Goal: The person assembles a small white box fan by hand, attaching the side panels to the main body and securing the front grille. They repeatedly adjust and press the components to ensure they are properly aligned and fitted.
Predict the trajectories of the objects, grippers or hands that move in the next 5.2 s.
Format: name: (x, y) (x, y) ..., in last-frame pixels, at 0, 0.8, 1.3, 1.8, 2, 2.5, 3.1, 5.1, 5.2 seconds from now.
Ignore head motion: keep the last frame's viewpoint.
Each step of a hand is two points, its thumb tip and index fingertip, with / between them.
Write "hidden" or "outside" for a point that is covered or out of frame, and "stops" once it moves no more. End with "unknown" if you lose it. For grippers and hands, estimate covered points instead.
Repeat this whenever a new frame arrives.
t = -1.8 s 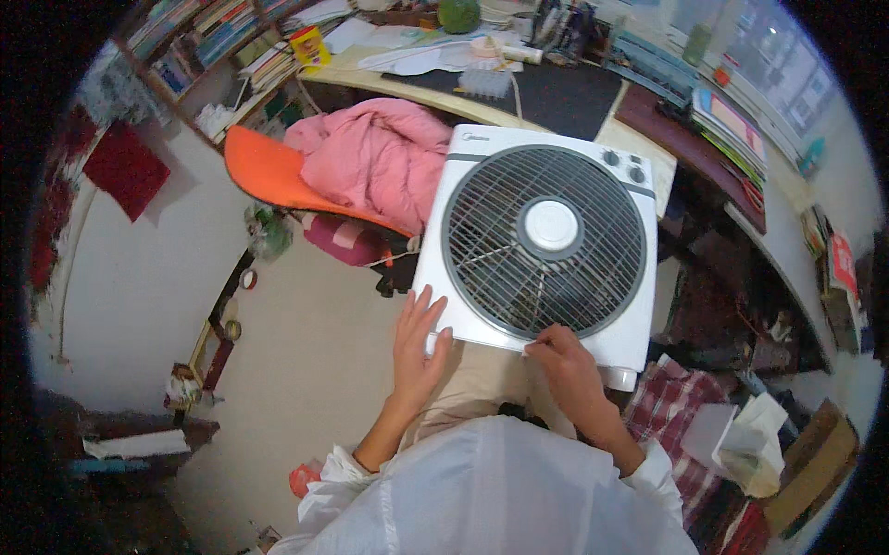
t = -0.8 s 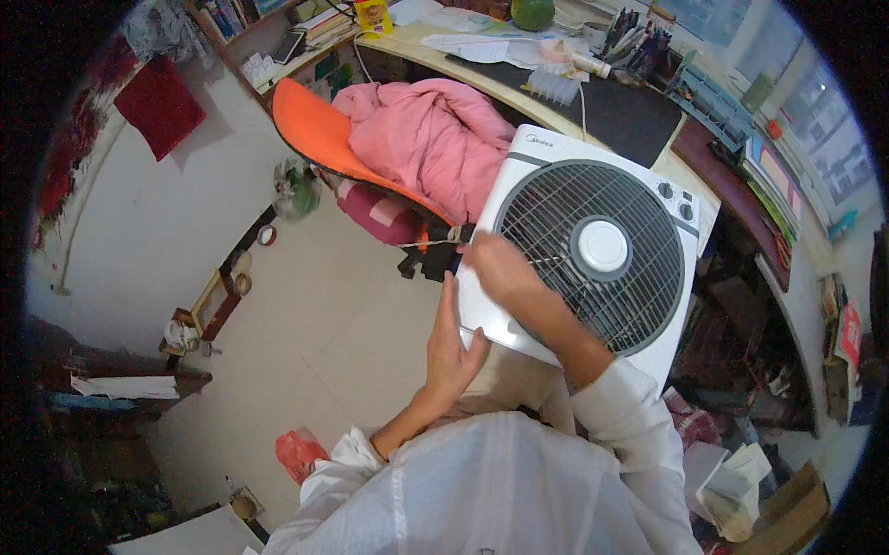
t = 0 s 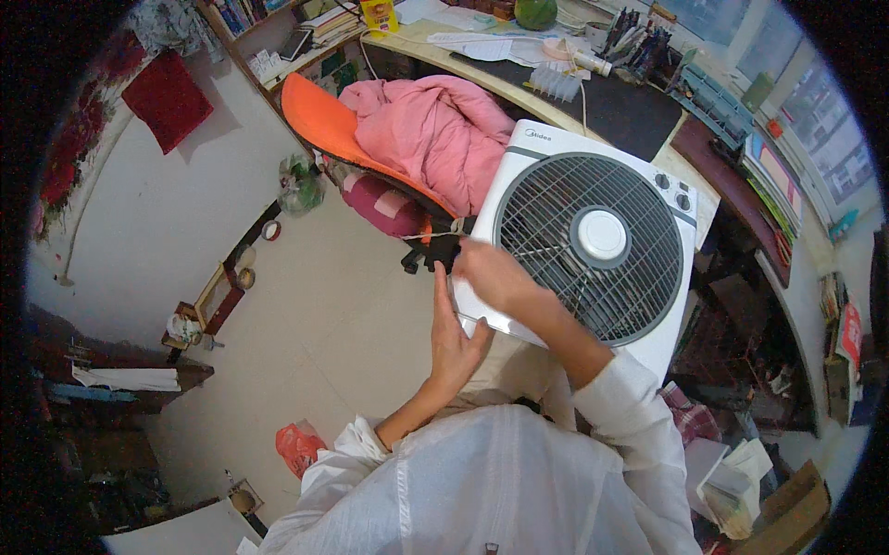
crumpled white tissue: (478, 216) (486, 189) (508, 165) (528, 144) (502, 192) (566, 226) (456, 284) hidden hidden
right hand: (467, 269)/(463, 266) (496, 185)/(491, 184) (492, 203)/(492, 202) (534, 160)/(531, 159) (513, 189)/(512, 189) (578, 216)/(554, 210) (582, 309)/(593, 281) (668, 318)/(651, 312) (675, 318)/(656, 311)

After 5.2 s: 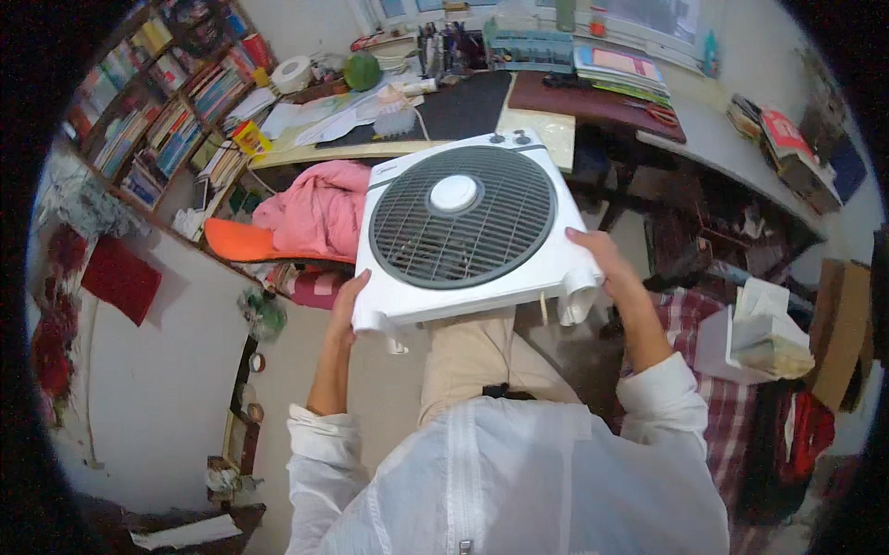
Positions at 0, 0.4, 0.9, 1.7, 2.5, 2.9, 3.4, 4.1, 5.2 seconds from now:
white box fan with gray grille: (469, 229) (444, 181) (427, 126) (424, 96) (456, 220) (455, 195) (472, 266) (468, 304) (463, 289)
left hand: (366, 270)/(382, 271) (303, 187)/(330, 190) (283, 136)/(318, 137) (276, 110)/(319, 112) (377, 256)/(384, 264) (347, 265)/(355, 259) (326, 266)/(342, 253) (362, 256)/(381, 255) (343, 257)/(345, 246)
right hand: (568, 229)/(557, 237) (590, 125)/(569, 132) (585, 62)/(549, 78) (585, 44)/(550, 60) (558, 227)/(553, 244) (573, 239)/(569, 245) (587, 213)/(561, 213) (562, 209)/(550, 193) (545, 211)/(545, 221)

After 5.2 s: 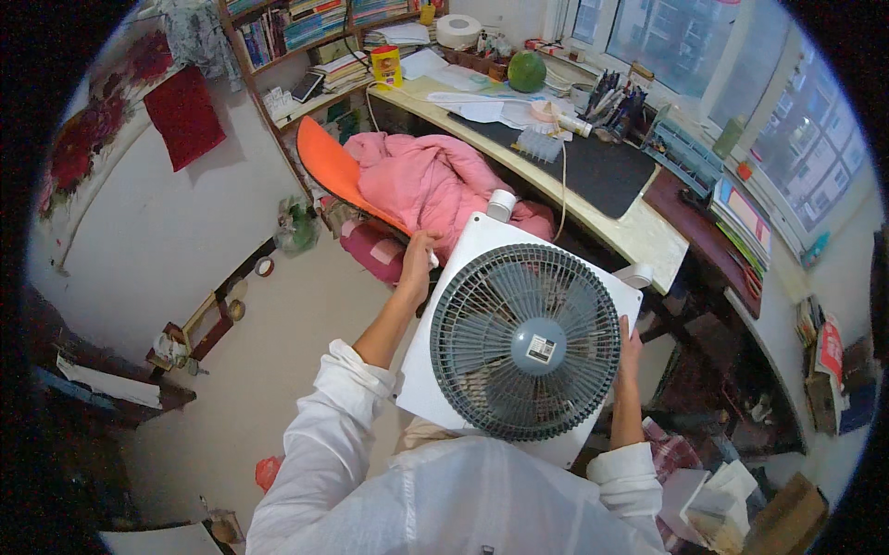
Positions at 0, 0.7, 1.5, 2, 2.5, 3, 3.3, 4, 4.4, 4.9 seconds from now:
crumpled white tissue: (432, 259) (498, 189) (502, 204) (497, 198) hidden hidden hidden (491, 205) (502, 199) (520, 193)
left hand: (430, 246)/(437, 236) (508, 191)/(504, 178) (491, 196)/(505, 191) (505, 200)/(514, 189) (491, 192)/(509, 187) (485, 189)/(498, 181) (483, 192)/(500, 182) (482, 210)/(489, 197) (489, 205)/(496, 192) (506, 191)/(516, 189)
right hand: (626, 316)/(616, 321) (623, 315)/(615, 319) (621, 316)/(618, 322) (620, 318)/(619, 321) (622, 321)/(617, 324) (619, 321)/(617, 325) (633, 263)/(639, 256) (492, 205)/(488, 211) (492, 199)/(490, 205) (515, 189)/(506, 201)

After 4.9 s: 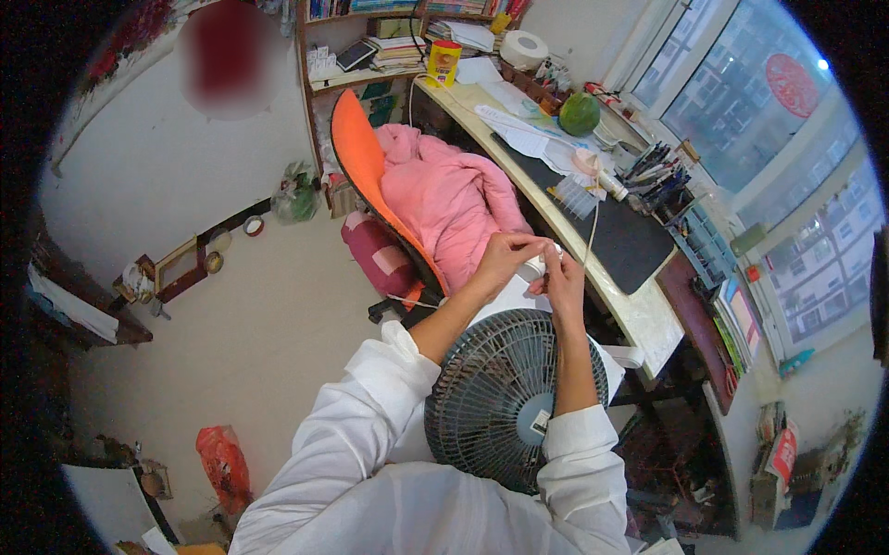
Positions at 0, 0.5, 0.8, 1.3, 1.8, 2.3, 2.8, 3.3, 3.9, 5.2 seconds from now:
crumpled white tissue: (551, 250) (553, 257) (549, 253) (547, 252) (542, 251) (541, 252) (559, 256) (571, 267) (518, 286) (501, 295)
left hand: (539, 244)/(548, 244) (534, 232)/(552, 231) (533, 237)/(551, 236) (528, 236)/(548, 241) (524, 236)/(545, 241) (520, 236)/(543, 242) (519, 232)/(542, 236) (515, 221)/(543, 231) (506, 258)/(519, 257) (497, 323)/(499, 280)
right hand: (549, 245)/(535, 253) (546, 258)/(544, 255) (534, 258)/(538, 254) (539, 257)/(536, 254) (530, 257)/(532, 258) (531, 256)/(532, 255) (557, 250)/(542, 251) (564, 266)/(567, 257) (518, 292)/(527, 280) (499, 301)/(497, 292)

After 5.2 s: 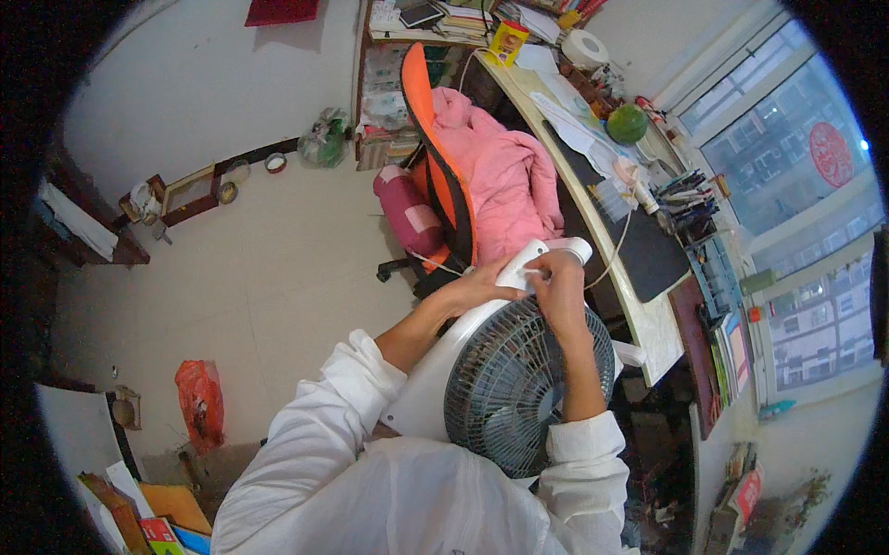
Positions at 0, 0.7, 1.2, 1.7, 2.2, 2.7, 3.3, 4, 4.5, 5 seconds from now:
white box fan with gray grille: (511, 377) (513, 378) (515, 374) (506, 370) (509, 370) (510, 368) (499, 363) stops
crumpled white tissue: (533, 273) (534, 270) (518, 265) (632, 362) (623, 360) (614, 355) (604, 334) (604, 335) (601, 343) (606, 337)
left hand: (524, 299)/(530, 259) (522, 300)/(523, 258) (482, 287)/(485, 252) (484, 260)/(485, 232) (602, 283)/(611, 268) (620, 330)/(604, 326) (607, 317)/(589, 320) (611, 316)/(595, 316) stops
right hand: (530, 278)/(531, 269) (534, 271)/(539, 263) (515, 267)/(520, 261) (628, 358)/(631, 356) (622, 356)/(627, 355) (610, 353)/(617, 352) (604, 334)/(610, 338) (597, 332)/(608, 324) (591, 338)/(613, 322) (596, 332)/(610, 327)

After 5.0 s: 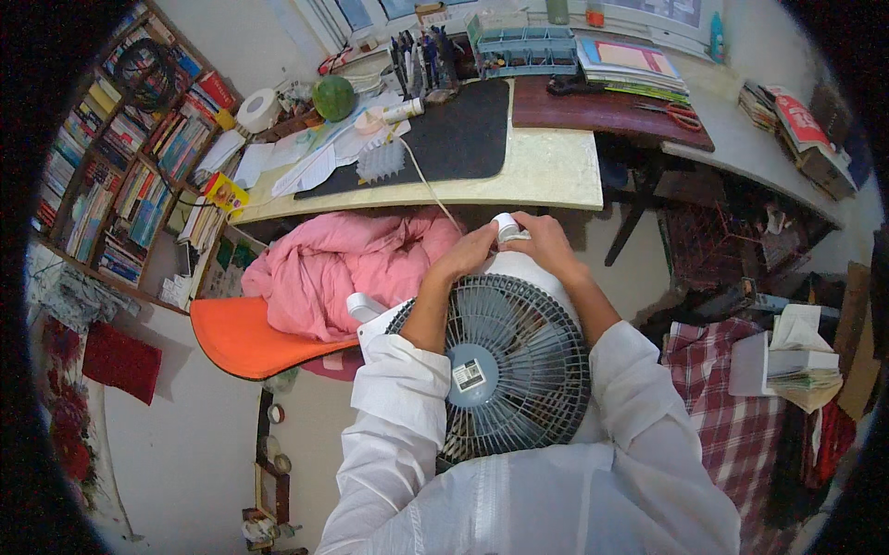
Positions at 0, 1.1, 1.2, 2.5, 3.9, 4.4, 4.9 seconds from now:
right hand: (503, 246)/(509, 222) (501, 251)/(510, 229) (500, 250)/(509, 229) (501, 256)/(508, 230) (507, 259)/(509, 233) (515, 256)/(510, 226) (513, 259)/(524, 235)

